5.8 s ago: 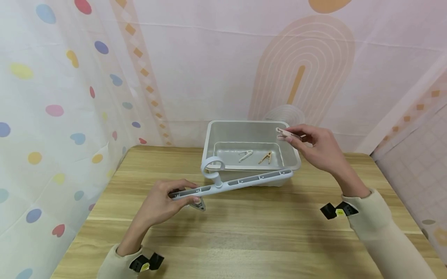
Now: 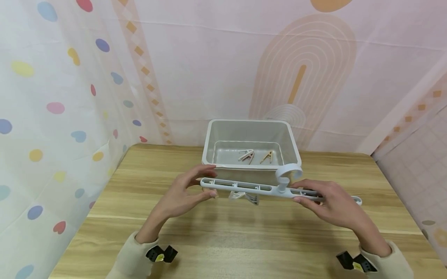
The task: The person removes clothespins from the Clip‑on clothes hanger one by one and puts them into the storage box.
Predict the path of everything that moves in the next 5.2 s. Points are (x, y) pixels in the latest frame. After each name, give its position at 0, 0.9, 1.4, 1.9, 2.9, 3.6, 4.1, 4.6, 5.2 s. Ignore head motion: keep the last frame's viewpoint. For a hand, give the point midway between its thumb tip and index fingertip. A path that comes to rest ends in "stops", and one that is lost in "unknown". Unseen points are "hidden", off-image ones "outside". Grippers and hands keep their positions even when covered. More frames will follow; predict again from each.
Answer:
pale blue clip-on hanger: (281, 191) (288, 191) (290, 193) stops
white clothespin: (236, 195) (242, 194) (244, 194) stops
gray-blue clothespin: (252, 198) (258, 199) (260, 201) stops
left hand: (206, 180) (212, 193) (209, 195) (205, 194) (204, 192) (201, 187) (200, 188) (202, 190) (206, 189)
right hand: (282, 195) (288, 195) (289, 195) (290, 200) stops

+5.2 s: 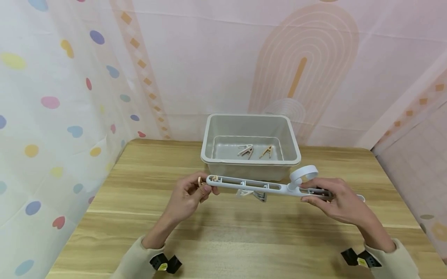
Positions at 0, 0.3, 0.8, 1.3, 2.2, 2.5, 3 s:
pale blue clip-on hanger: (291, 189) (291, 190) (294, 188) (299, 189) stops
peach clothespin: (206, 181) (207, 182) (209, 185) (203, 176) (203, 146) (206, 138) (215, 128)
white clothespin: (244, 192) (244, 193) (245, 182) (255, 189) stops
gray-blue clothespin: (261, 196) (261, 196) (263, 197) (269, 193) stops
left hand: (205, 185) (205, 184) (207, 185) (199, 177) (198, 149) (199, 141) (208, 131)
right hand: (290, 196) (292, 197) (293, 195) (297, 197) (298, 194) stops

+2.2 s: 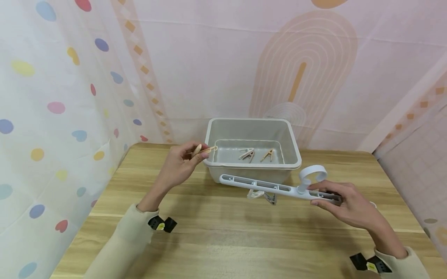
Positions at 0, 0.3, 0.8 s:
peach clothespin: (204, 150) (207, 143) (216, 133)
left hand: (199, 153) (201, 145) (209, 135)

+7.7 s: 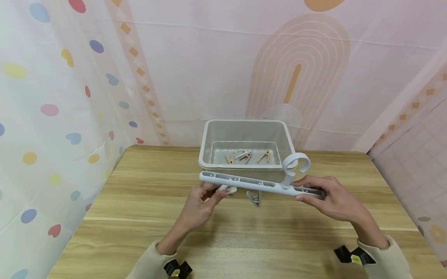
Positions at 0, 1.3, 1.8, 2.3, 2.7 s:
white clothespin: (226, 190) (210, 171) (210, 156) (211, 143) (214, 136)
left hand: (218, 188) (199, 172) (204, 159) (205, 148) (207, 141)

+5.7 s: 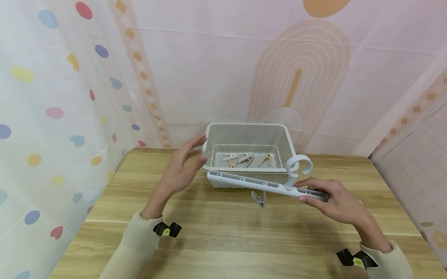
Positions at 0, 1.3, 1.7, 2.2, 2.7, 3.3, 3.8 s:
pale blue clip-on hanger: (288, 190) (284, 188) (283, 189) (279, 188) stops
gray-blue clothespin: (260, 199) (255, 197) (253, 198) (250, 196) (247, 198) (243, 196) (238, 195)
left hand: (197, 146) (209, 180) (222, 191) (237, 195) (244, 199) (239, 198) (234, 197)
right hand: (287, 194) (282, 192) (281, 193) (277, 192) (274, 193) stops

